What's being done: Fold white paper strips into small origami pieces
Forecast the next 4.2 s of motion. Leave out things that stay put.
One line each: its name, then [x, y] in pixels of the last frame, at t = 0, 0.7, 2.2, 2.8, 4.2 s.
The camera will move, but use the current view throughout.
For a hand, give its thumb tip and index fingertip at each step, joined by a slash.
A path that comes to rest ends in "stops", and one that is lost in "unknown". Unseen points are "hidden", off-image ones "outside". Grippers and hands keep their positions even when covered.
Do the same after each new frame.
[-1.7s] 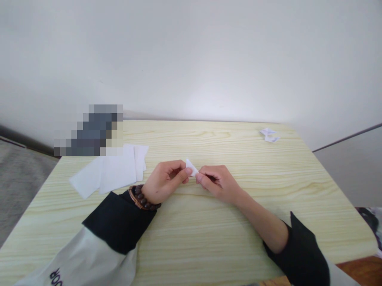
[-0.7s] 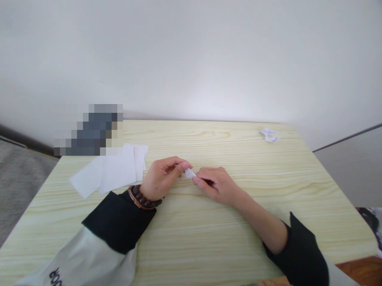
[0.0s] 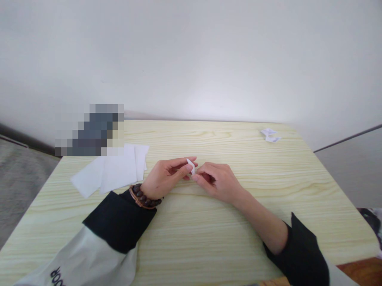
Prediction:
small folded white paper: [192, 167] [192, 169] [197, 173] stops
left hand: [196, 168]/[199, 163] [196, 170]/[198, 172] [193, 175]/[199, 168] [195, 177]/[199, 170] [200, 186]/[205, 165]
right hand: [194, 179]/[198, 180] [195, 177]/[196, 183] [198, 172]/[200, 179] [201, 176]/[204, 184] [199, 176]/[207, 184]

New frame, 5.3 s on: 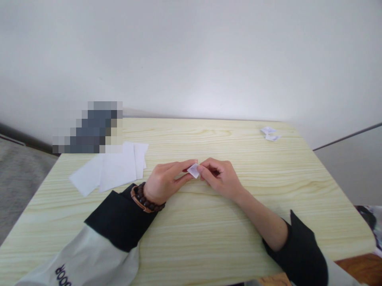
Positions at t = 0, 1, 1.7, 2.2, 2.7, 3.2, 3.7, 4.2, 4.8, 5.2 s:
left hand: [194, 175]/[196, 164] [193, 172]/[196, 160] [194, 171]/[194, 169] [194, 163]/[195, 163] [194, 168]/[192, 163] [197, 170]/[192, 164] [197, 172]/[195, 170] [193, 163]/[192, 166] [197, 170]/[196, 171] [195, 170]/[195, 171]
right hand: [199, 169]/[199, 176] [199, 172]/[195, 166] [200, 172]/[195, 169] [201, 173]/[195, 174] [198, 171]/[197, 170] [197, 169]/[198, 172] [198, 169]/[196, 172] [197, 170]/[196, 170] [200, 167]/[200, 169] [199, 169]/[197, 167]

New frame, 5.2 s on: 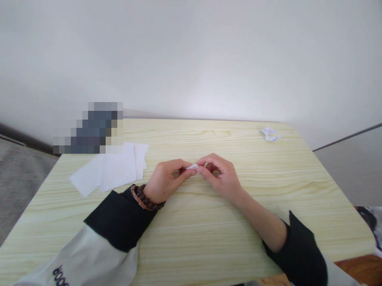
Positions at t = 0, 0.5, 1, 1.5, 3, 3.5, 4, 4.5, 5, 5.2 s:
left hand: [195, 170]/[195, 172] [196, 170]/[197, 172] [193, 166]/[192, 168] [196, 170]/[193, 165] [194, 167]/[193, 168] [195, 168]/[192, 170] [194, 166]/[194, 165] [193, 168]/[196, 165] [191, 165]/[193, 166] [189, 164]/[191, 163]
right hand: [199, 169]/[197, 168] [199, 168]/[198, 169] [197, 172]/[198, 175] [199, 168]/[198, 172] [193, 176]/[201, 184] [192, 179]/[199, 186] [198, 169]/[197, 168] [199, 169]/[196, 170] [201, 167]/[199, 167] [202, 165]/[199, 165]

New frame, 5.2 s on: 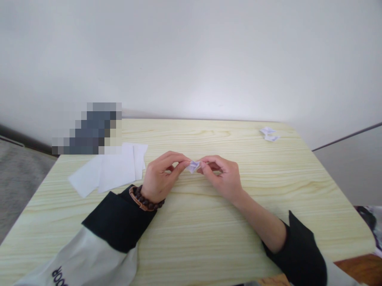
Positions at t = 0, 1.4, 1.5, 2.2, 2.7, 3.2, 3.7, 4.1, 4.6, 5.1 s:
right hand: [201, 165]/[199, 165] [205, 162]/[202, 162] [205, 162]/[201, 162] [200, 169]/[195, 169] [199, 169]/[196, 169] [196, 168]/[197, 168] [195, 167]/[202, 165] [198, 165]/[203, 164] [199, 172]/[193, 167] [200, 171]/[194, 170]

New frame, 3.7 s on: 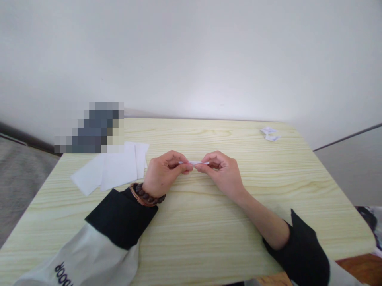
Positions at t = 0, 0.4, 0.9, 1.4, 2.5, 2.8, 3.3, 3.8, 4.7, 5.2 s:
left hand: [193, 166]/[187, 164] [193, 166]/[194, 161] [191, 168]/[195, 164] [193, 169]/[196, 166] [189, 168]/[196, 161] [191, 169]/[198, 165] [192, 168]/[195, 168] [192, 169]/[195, 170] [194, 165]/[189, 164] [192, 166]/[194, 163]
right hand: [196, 166]/[203, 164] [200, 164]/[204, 163] [201, 171]/[195, 166] [201, 170]/[195, 169] [203, 165]/[198, 164] [203, 165]/[200, 164] [200, 171]/[196, 168] [201, 171]/[198, 171] [199, 167]/[199, 163] [200, 166]/[196, 164]

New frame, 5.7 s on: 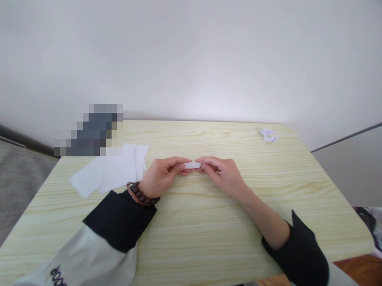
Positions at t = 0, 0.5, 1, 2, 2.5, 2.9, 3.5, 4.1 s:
small folded white paper: [193, 165] [194, 167] [194, 164] [194, 168] [193, 170] [193, 172] [193, 176] [193, 176]
left hand: [188, 165]/[193, 163] [187, 166]/[192, 164] [188, 167]/[188, 162] [188, 170]/[192, 169] [189, 170]/[191, 170] [190, 174]/[193, 172] [191, 177]/[191, 178] [191, 177]/[192, 178]
right hand: [203, 166]/[195, 164] [205, 168]/[195, 165] [203, 165]/[198, 164] [201, 170]/[197, 172] [201, 174]/[196, 174] [196, 175]/[194, 172] [195, 178]/[196, 178] [196, 176]/[196, 178]

